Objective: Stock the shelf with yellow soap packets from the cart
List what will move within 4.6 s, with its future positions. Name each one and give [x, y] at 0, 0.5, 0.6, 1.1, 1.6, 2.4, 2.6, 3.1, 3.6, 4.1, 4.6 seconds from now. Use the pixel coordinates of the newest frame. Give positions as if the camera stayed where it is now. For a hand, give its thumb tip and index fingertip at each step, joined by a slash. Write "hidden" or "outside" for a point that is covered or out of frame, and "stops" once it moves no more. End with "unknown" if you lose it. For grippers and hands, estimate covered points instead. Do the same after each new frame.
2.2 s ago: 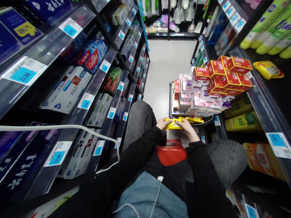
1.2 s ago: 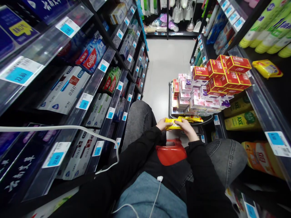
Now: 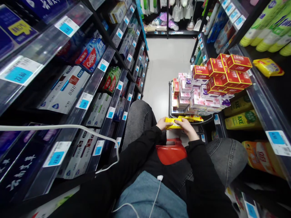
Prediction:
yellow soap packet: [173, 124] [174, 121] [174, 121] [173, 120] [174, 120] [175, 121] [175, 121] [175, 120] [175, 121] [175, 121] [178, 118]
left hand: [176, 123]/[171, 120] [175, 125]/[171, 119] [175, 125]/[171, 119] [176, 124]/[171, 118] [176, 122]/[171, 118] [174, 117]/[172, 118] [174, 117]/[172, 118] [175, 117]/[173, 117] [175, 118]/[173, 117] [175, 119]/[174, 117] [172, 118]/[172, 118]

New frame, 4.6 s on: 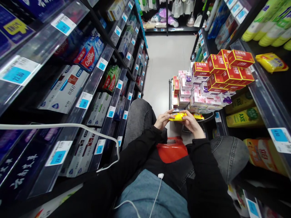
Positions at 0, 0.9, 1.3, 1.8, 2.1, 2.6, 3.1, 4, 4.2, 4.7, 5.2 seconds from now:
yellow soap packet: [178, 116] [173, 116] [172, 116] [172, 117] [172, 117] [174, 118] stops
left hand: [172, 117]/[172, 117] [165, 109]/[169, 108] [163, 107]/[168, 108] [163, 109]/[164, 115] [165, 108]/[167, 115] [176, 119]/[175, 118] stops
right hand: [181, 118]/[181, 114] [179, 112]/[177, 114] [179, 111]/[176, 114] [181, 112]/[177, 116] [181, 111]/[177, 115] [183, 110]/[182, 115] [183, 110]/[183, 115] [175, 119]/[177, 115] [175, 119]/[177, 115] [177, 116]/[177, 115] [179, 115]/[179, 115]

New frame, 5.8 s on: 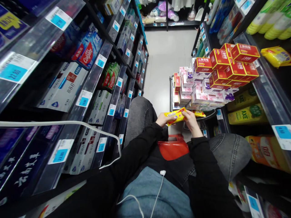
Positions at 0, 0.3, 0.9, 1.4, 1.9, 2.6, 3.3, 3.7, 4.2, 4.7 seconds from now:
left hand: [178, 119]/[176, 116] [178, 119]/[176, 116] [178, 119]/[176, 117] [178, 119]/[176, 118] [178, 119]/[176, 118] [178, 119]/[175, 116] [178, 122]/[176, 116] [174, 113]/[174, 112] [170, 107]/[173, 108] [167, 108]/[169, 110]
right hand: [181, 112]/[181, 113] [182, 110]/[181, 113] [184, 109]/[180, 114] [185, 108]/[181, 113] [184, 108]/[181, 114] [176, 117]/[177, 114] [181, 112]/[180, 111] [181, 111]/[180, 111] [187, 108]/[184, 112] [186, 108]/[184, 112]

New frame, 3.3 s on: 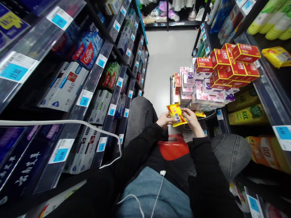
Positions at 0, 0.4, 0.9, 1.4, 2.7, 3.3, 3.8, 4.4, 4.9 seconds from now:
left hand: [179, 122]/[177, 116] [175, 112]/[174, 112] [170, 107]/[173, 108] [168, 108]/[169, 110] [169, 108]/[171, 110] [169, 108]/[170, 109] [169, 109]/[170, 110] [172, 112]/[172, 113] [176, 114]/[173, 112]
right hand: [181, 112]/[180, 111] [182, 111]/[180, 111] [187, 108]/[184, 111] [186, 108]/[185, 112] [185, 108]/[184, 112] [185, 109]/[184, 112] [185, 109]/[184, 112] [184, 110]/[185, 114] [183, 111]/[183, 110]

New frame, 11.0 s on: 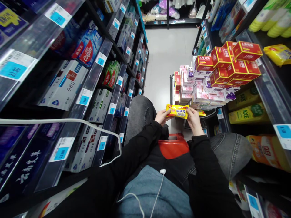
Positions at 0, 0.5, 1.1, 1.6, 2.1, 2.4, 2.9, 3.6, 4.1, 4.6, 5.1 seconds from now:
left hand: [172, 109]/[173, 110] [172, 109]/[173, 110] [173, 109]/[173, 110] [173, 109]/[173, 110] [168, 112]/[172, 111] [174, 113]/[172, 109] [177, 118]/[173, 113] [175, 114]/[173, 111] [173, 109]/[173, 111] [172, 108]/[173, 110] [170, 108]/[173, 109]
right hand: [186, 108]/[185, 109] [186, 108]/[185, 109] [186, 108]/[185, 110] [188, 106]/[185, 108] [187, 107]/[182, 110] [181, 113]/[179, 110] [178, 116]/[179, 106] [177, 114]/[180, 109] [179, 111]/[180, 110] [183, 108]/[181, 110] [183, 107]/[182, 110]

